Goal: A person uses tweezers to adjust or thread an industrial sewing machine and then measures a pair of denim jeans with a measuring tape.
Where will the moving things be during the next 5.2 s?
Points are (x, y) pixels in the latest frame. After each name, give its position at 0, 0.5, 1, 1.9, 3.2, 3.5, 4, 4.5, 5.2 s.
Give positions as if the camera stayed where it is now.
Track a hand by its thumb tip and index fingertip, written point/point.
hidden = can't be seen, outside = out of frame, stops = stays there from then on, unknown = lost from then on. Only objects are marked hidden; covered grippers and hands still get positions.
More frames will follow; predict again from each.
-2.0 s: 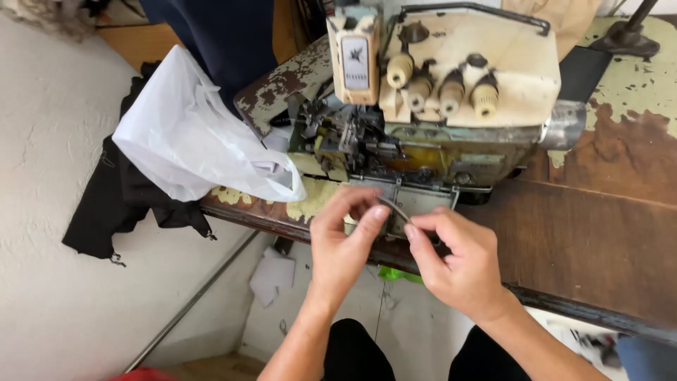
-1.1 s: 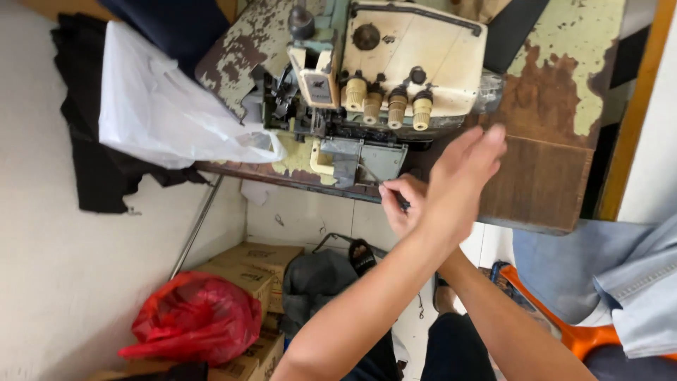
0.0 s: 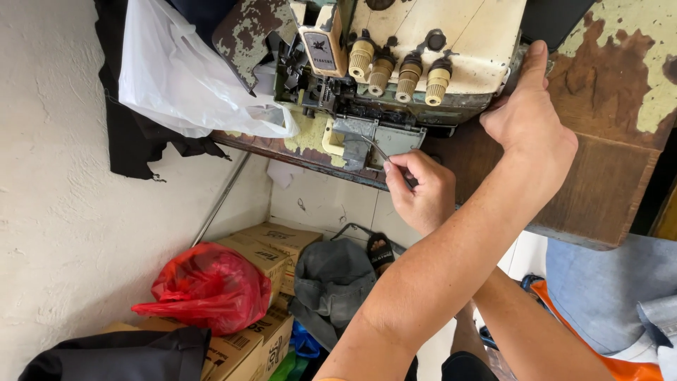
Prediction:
curved metal tweezers: (385, 157) (365, 123) (365, 112) (375, 155) (380, 137) (370, 127) (366, 120) (367, 119) (366, 114)
silver sewing machine handwheel: (520, 66) (534, 61) (535, 56) (516, 102) stops
left hand: (537, 42)/(510, 84) (535, 59)/(525, 64) (531, 70)/(530, 62) (359, 139)/(362, 133) (313, 166)/(312, 150) (316, 152)/(320, 141) (339, 165)/(341, 152) (381, 166)/(364, 134) (382, 168)/(365, 134)
right hand: (390, 163)/(390, 170) (369, 131)/(367, 136) (370, 125)/(369, 129) (385, 162)/(380, 165) (382, 144)/(376, 147) (370, 134)/(367, 135) (366, 127)/(363, 125) (367, 122)/(364, 122) (368, 119)/(364, 117)

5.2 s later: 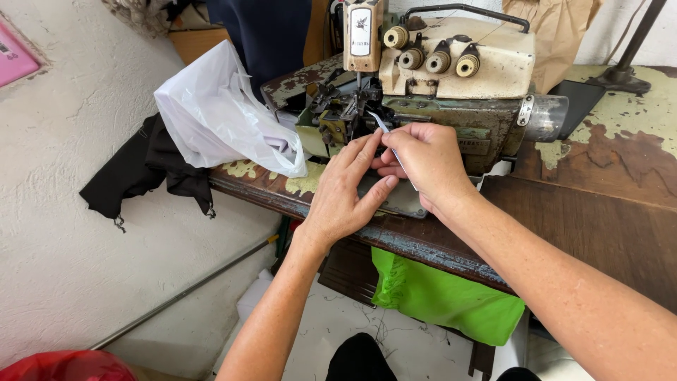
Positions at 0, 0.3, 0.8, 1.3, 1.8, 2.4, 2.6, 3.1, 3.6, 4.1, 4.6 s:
left hand: (397, 181)/(383, 130) (397, 181)/(382, 130) (399, 180)/(382, 128) (399, 182)/(382, 131) (399, 180)/(383, 129) (399, 180)/(384, 128) (400, 181)/(383, 129) (380, 168)/(373, 133) (559, 119)/(583, 119) (566, 124)/(590, 116) (557, 130)/(598, 92)
right hand: (386, 133)/(382, 138) (385, 133)/(382, 139) (384, 131)/(380, 139) (384, 134)/(380, 139) (386, 133)/(380, 141) (385, 134)/(380, 142) (385, 133)/(380, 142) (388, 141)/(375, 142) (395, 148)/(392, 156) stops

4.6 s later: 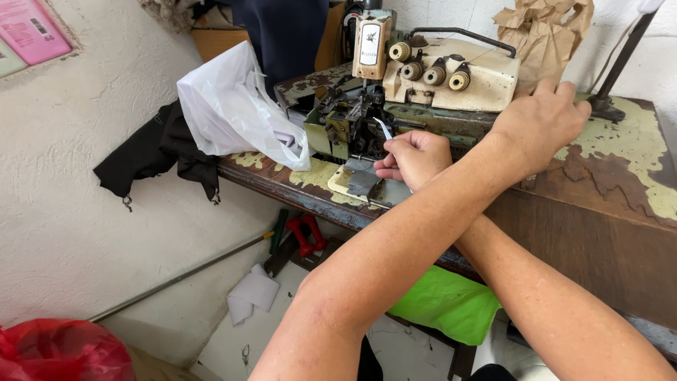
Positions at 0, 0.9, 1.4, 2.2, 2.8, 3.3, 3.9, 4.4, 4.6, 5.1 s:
left hand: (534, 144)/(569, 112) (525, 149)/(549, 137) (523, 141)/(560, 120) (531, 145)/(567, 123) (534, 144)/(566, 118) (535, 144)/(563, 118) (541, 149)/(567, 118) (542, 150)/(568, 122) stops

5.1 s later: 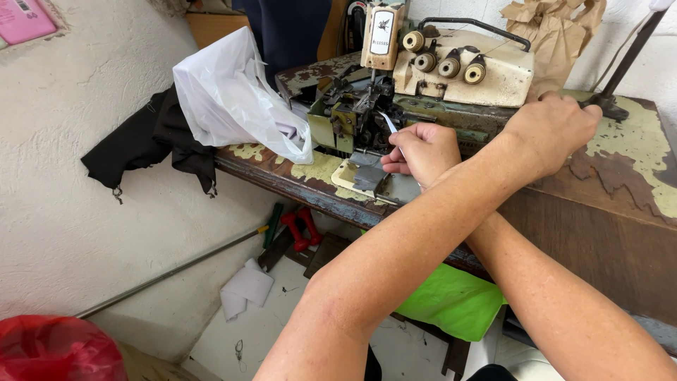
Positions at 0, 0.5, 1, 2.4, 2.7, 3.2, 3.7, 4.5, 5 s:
curved metal tweezers: (394, 130) (394, 131) (395, 130) (394, 130) (393, 129) (392, 128) (386, 125) (390, 126) (381, 161)
left hand: (545, 147)/(577, 122) (546, 146)/(581, 119) (552, 141)/(572, 130) (551, 143)/(575, 129) (551, 145)/(574, 130) (558, 148)/(591, 129) (521, 138)/(550, 125) (334, 154)/(340, 154) (376, 166)/(342, 123)
right hand: (393, 136)/(391, 144) (394, 138)/(391, 148) (394, 137)/(391, 146) (392, 136)/(391, 144) (392, 134)/(390, 144) (392, 134)/(388, 141) (387, 129)/(385, 138) (387, 129)/(383, 134) (387, 170)/(383, 188)

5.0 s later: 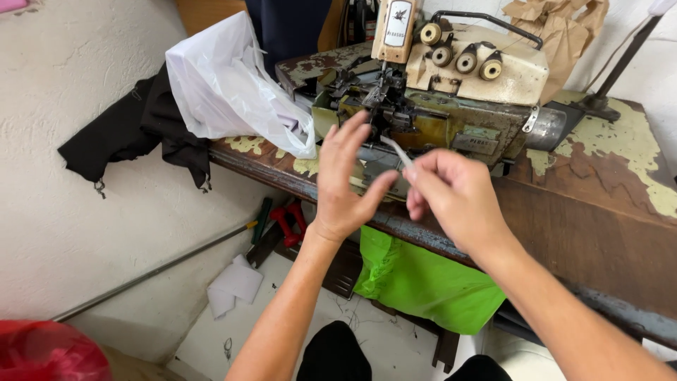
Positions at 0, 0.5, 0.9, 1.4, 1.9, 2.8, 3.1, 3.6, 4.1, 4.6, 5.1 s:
curved metal tweezers: (405, 160) (508, 206) (626, 259) outside (646, 69) (566, 20) (536, 28) outside (521, 11) outside (657, 101)
left hand: (399, 165)/(369, 120) (370, 270)/(391, 281) (466, 182)/(485, 173) (484, 172)/(486, 190) outside outside outside outside outside outside (376, 90)/(385, 99)
right hand: (411, 169)/(406, 188) (432, 237)/(411, 223) (513, 306)/(494, 318) outside (581, 87)/(560, 104) (473, 49)/(473, 25) (461, 55)/(457, 28) outside (473, 11)/(465, 35) outside (628, 114)/(617, 116)

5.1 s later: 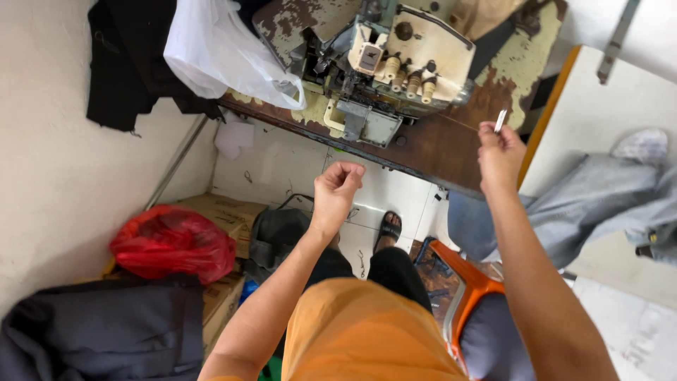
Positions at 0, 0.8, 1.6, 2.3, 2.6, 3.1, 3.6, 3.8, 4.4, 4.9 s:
curved metal tweezers: (499, 123) (481, 76) (435, 153) (404, 158) (403, 157) (406, 140) (382, 100) stops
left hand: (359, 170)/(363, 176) (374, 165)/(379, 169) (383, 152)/(387, 151) (386, 147)/(390, 145) (386, 146)/(388, 144) (386, 141)/(376, 128) (380, 106)/(376, 99) (381, 102)/(377, 96) (381, 98)/(376, 92) (381, 96)/(375, 89)
right hand: (485, 127)/(482, 125) (482, 80)/(472, 96) (441, 163)/(438, 153) (410, 165)/(407, 157) (409, 165)/(407, 157) (410, 143)/(406, 140) (392, 108)/(388, 107) (391, 106)/(386, 105) (389, 104)/(386, 101) (390, 103)/(386, 98)

